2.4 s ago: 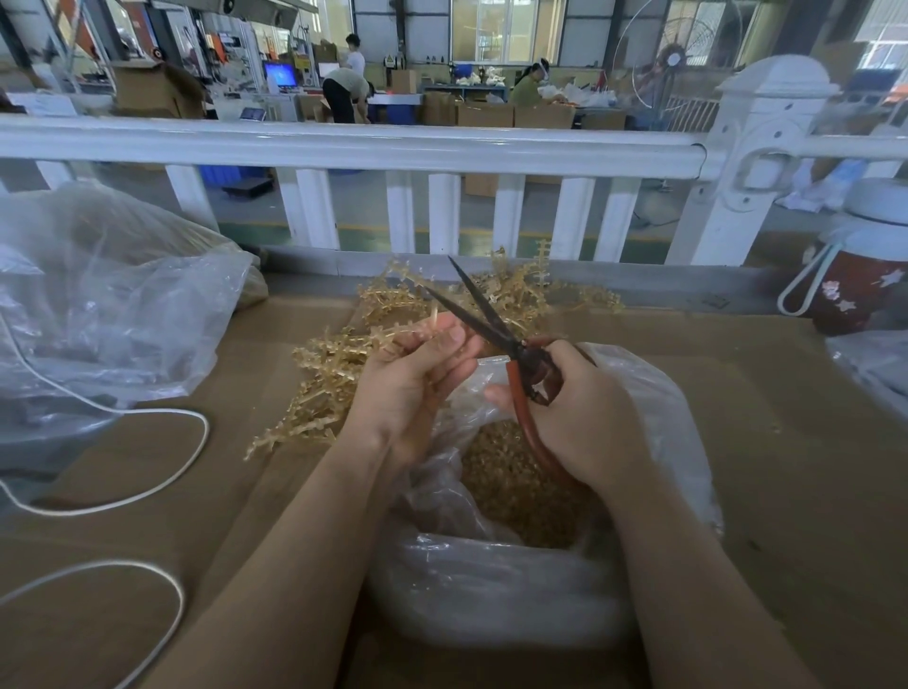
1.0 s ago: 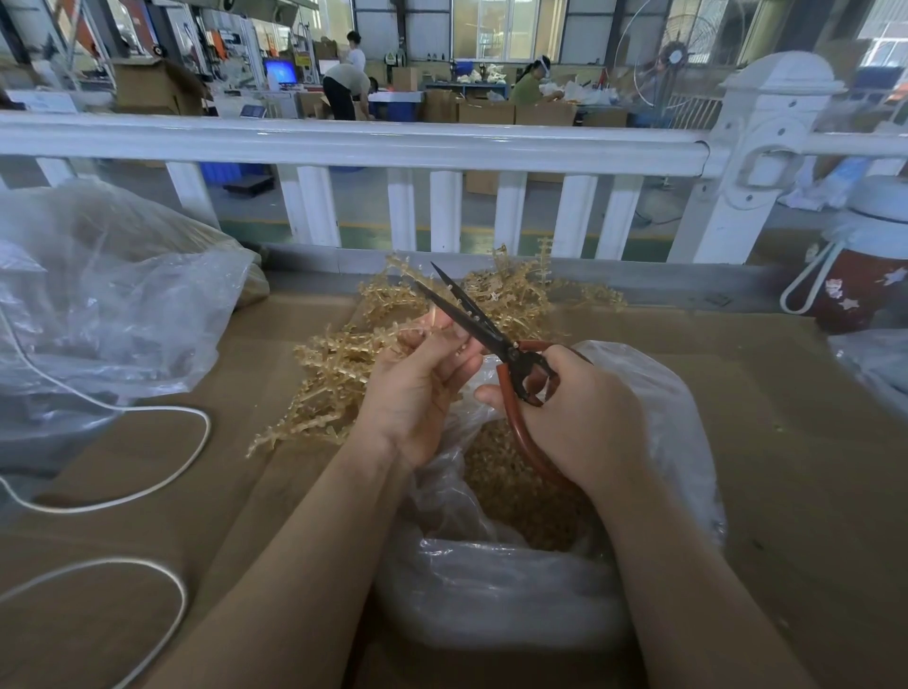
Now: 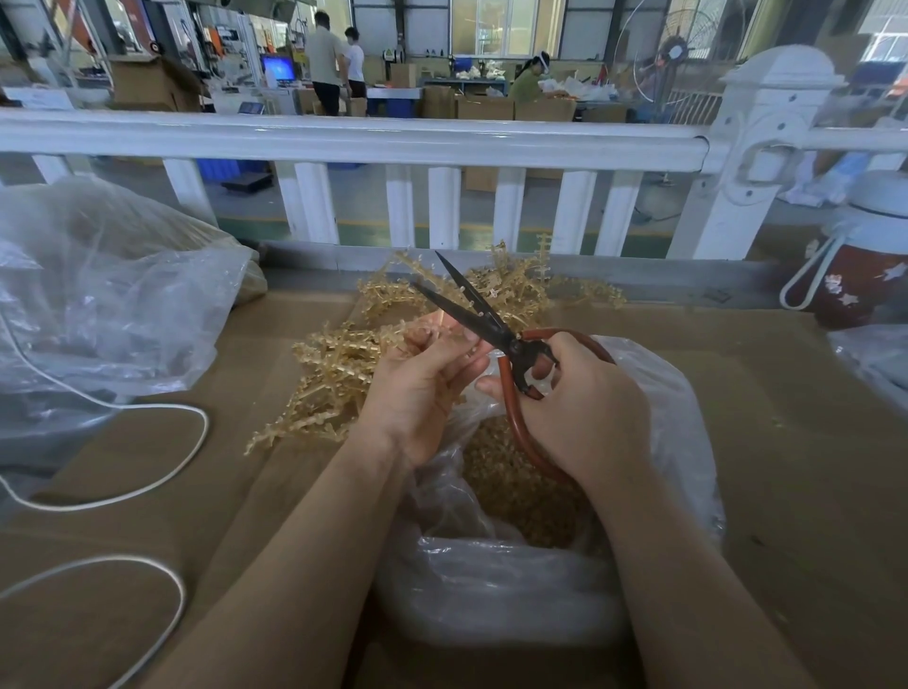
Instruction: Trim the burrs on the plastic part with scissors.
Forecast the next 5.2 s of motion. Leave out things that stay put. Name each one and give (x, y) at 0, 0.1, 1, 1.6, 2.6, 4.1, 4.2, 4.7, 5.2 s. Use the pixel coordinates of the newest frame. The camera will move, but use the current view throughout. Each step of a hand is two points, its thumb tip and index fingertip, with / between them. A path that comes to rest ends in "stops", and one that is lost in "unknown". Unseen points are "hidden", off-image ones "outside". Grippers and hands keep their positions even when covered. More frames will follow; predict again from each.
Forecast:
red-handled scissors: (516, 348) (517, 348) (543, 329) (551, 324) (538, 326) (518, 363) stops
golden plastic sprig: (445, 320) (446, 320) (490, 346) (480, 362) (457, 368) (449, 367) (449, 368) (444, 363) (443, 362)
left hand: (477, 336)/(472, 330) (478, 334)/(473, 328) (507, 362)/(489, 350) (468, 331)/(423, 271) (477, 335)/(479, 360) (461, 346)/(473, 351) (468, 350)/(477, 352) (469, 346)/(478, 338) (458, 328)/(469, 328)
right hand: (482, 371)/(534, 376) (484, 372)/(532, 376) (506, 345)/(515, 368) (519, 352)/(515, 366) (496, 354)/(522, 361) (498, 382)/(520, 371) (489, 387)/(520, 371) (483, 391)/(524, 382) (480, 391)/(519, 373)

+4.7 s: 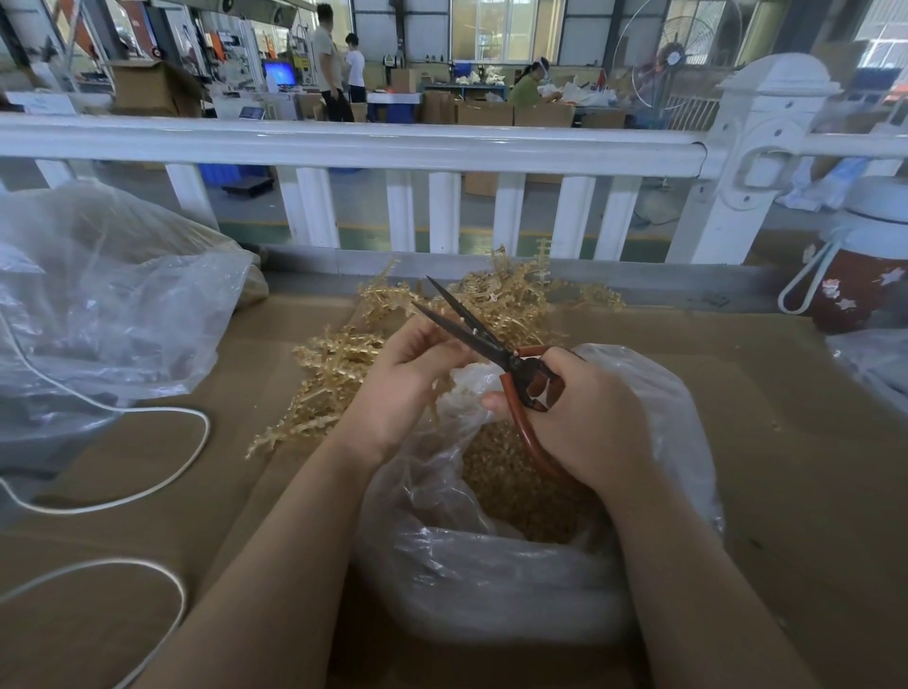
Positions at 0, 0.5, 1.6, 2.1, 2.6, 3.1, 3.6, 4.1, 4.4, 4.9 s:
left hand: (468, 350)/(477, 341) (457, 332)/(467, 332) (465, 355)/(476, 352) (457, 343)/(469, 341) (462, 355)/(477, 352) (463, 355)/(474, 352) (458, 342)/(472, 341) (461, 342)/(473, 343) (458, 345)/(469, 337) (443, 334)/(461, 331)

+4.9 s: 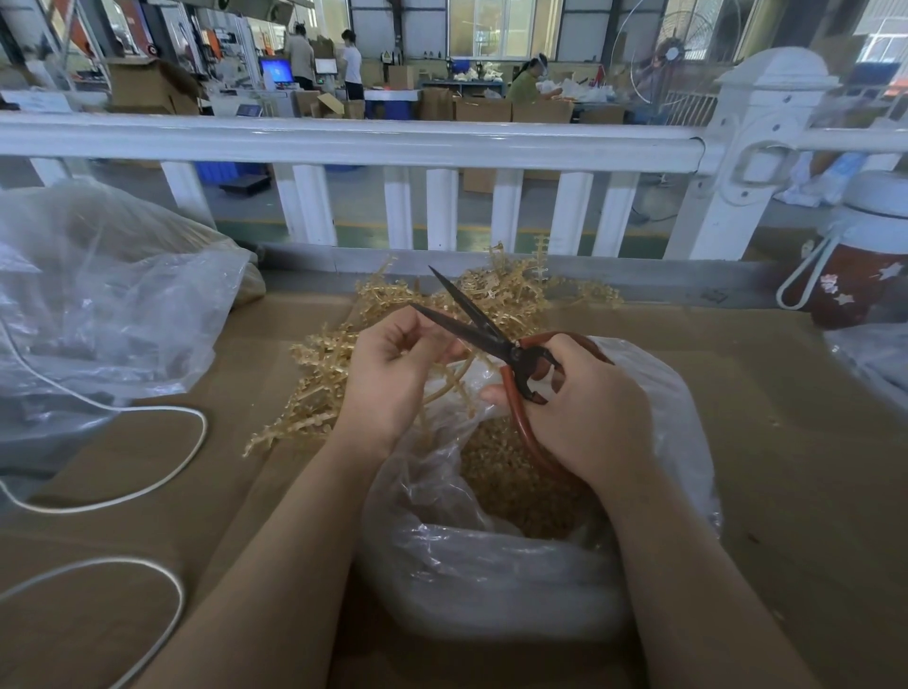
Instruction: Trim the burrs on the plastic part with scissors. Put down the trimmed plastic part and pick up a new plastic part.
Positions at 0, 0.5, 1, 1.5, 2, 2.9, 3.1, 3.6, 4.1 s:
golden plastic sprig: (457, 371) (463, 377) (466, 376) (467, 377) (438, 327) hidden hidden hidden hidden
left hand: (442, 332)/(459, 328) (459, 348)/(474, 346) (457, 337)/(476, 347) (459, 340)/(478, 345) (392, 303)/(418, 306) (370, 329)/(364, 293) (470, 347)/(479, 314) (487, 341)/(476, 313) (464, 344)/(456, 314)
right hand: (481, 382)/(522, 367) (478, 387)/(519, 370) (481, 386)/(519, 367) (480, 389)/(517, 372) (494, 370)/(526, 369) (489, 377)/(525, 376) (497, 371)/(532, 375) stops

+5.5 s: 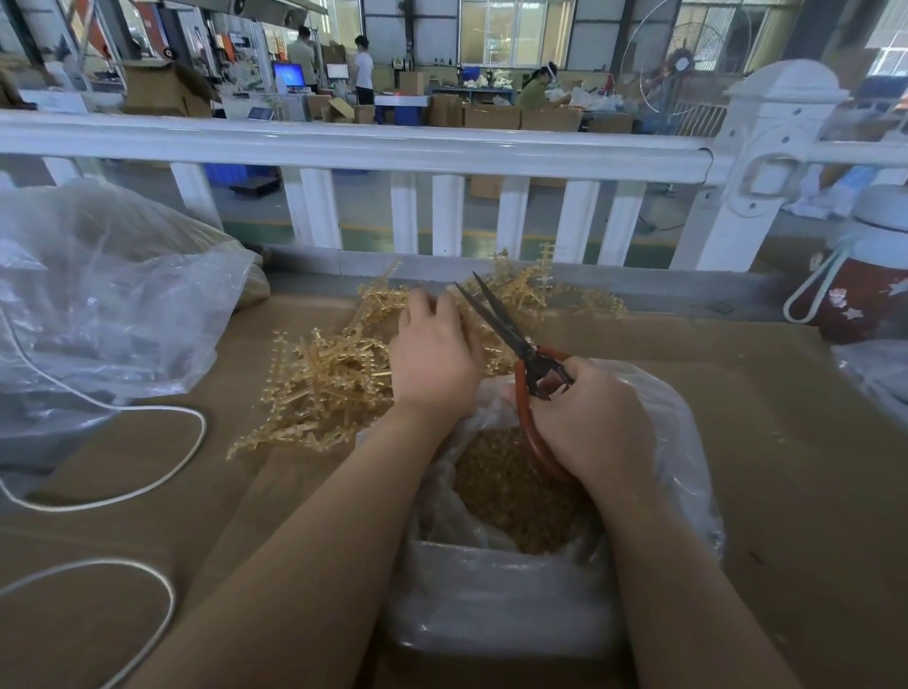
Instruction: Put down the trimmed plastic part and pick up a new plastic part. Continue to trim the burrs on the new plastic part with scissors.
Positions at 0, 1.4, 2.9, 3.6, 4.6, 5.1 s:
red-handled scissors: (532, 359) (572, 317) (643, 314) (604, 316) (567, 327) (533, 347)
golden plastic sprig: (480, 341) (462, 346) (530, 356) (495, 354) (466, 360) (432, 344)
left hand: (466, 318)/(450, 305) (453, 345)/(442, 273) (470, 392)/(505, 311) (525, 383)/(524, 374) (517, 377)/(503, 359) (475, 350)/(465, 343)
right hand: (507, 376)/(541, 388) (526, 366)/(525, 349) (575, 336)/(574, 330) (549, 337)/(536, 335) (510, 374)/(521, 364) (489, 389)/(520, 366)

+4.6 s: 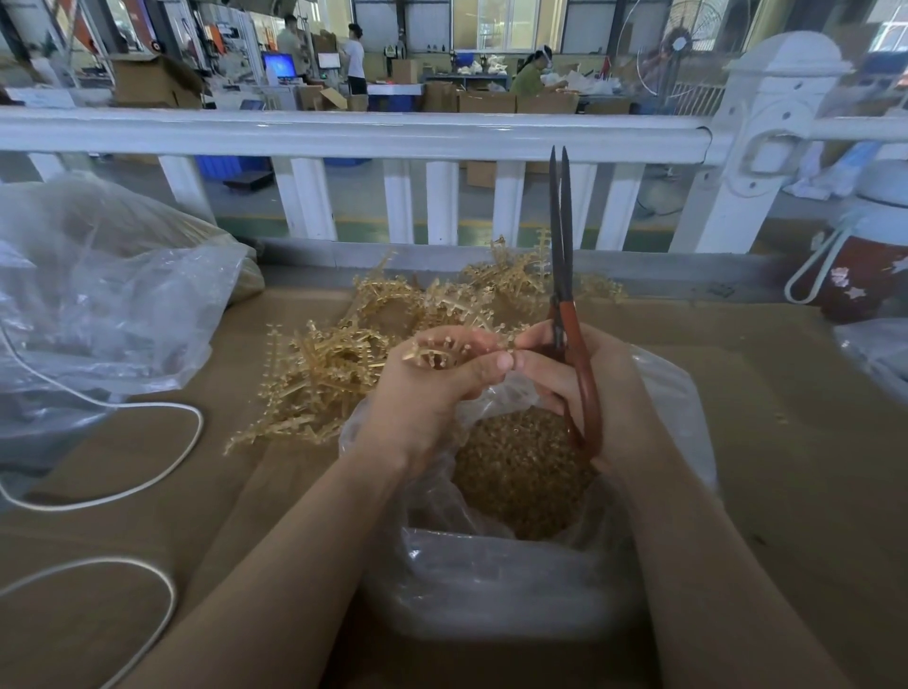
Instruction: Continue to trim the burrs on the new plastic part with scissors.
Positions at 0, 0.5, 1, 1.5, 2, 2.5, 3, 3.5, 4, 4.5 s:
red-handled scissors: (565, 313) (531, 333) (516, 357) (517, 359) (518, 359) (517, 356) (519, 356) (516, 356) (515, 357) (523, 345)
golden plastic sprig: (463, 348) (428, 332) (425, 339) (424, 340) (423, 338) (424, 342) (423, 339) (426, 342) (423, 343) (449, 358)
left hand: (514, 363)/(500, 346) (472, 337)/(461, 331) (465, 336)/(465, 332) (463, 335)/(458, 338) (457, 335)/(449, 332) (466, 343)/(465, 343) (458, 330)/(468, 330) (464, 341)/(474, 341) (458, 338)/(470, 338) (491, 365)/(496, 363)
right hand: (508, 361)/(518, 351) (486, 376)/(517, 353) (478, 400)/(515, 367) (482, 392)/(517, 371) (485, 392)/(526, 384) (484, 390)/(519, 372) (485, 389)/(523, 373) (483, 389)/(519, 372) (483, 389)/(519, 379) (499, 368)/(511, 382)

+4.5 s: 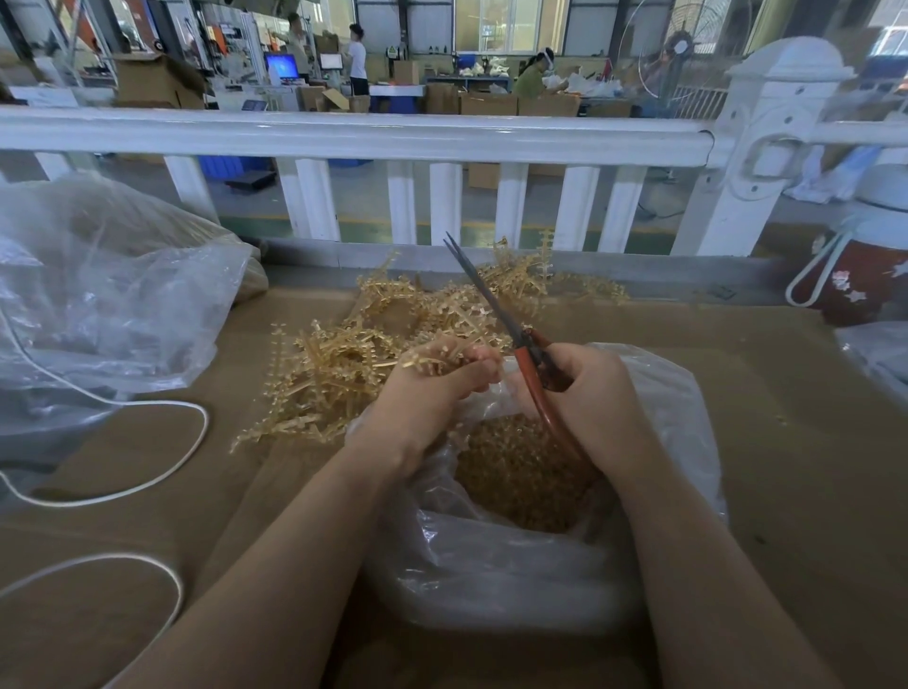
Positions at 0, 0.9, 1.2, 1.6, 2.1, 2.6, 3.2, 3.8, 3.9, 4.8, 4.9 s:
left hand: (495, 365)/(501, 363) (498, 362)/(488, 363) (479, 343)/(482, 348) (453, 328)/(467, 323) (454, 323)/(459, 334) (453, 326)/(459, 336) (452, 325)/(463, 334) (464, 343)/(470, 348) (466, 345)/(472, 350) (445, 325)/(460, 330) (448, 329)/(464, 325)
right hand: (503, 369)/(515, 383) (509, 375)/(516, 378) (493, 374)/(521, 359) (484, 389)/(525, 365) (487, 383)/(524, 365) (487, 389)/(522, 372) (487, 386)/(515, 368) (486, 386)/(520, 370) (485, 385)/(520, 370) (489, 384)/(524, 375) (491, 381)/(527, 374)

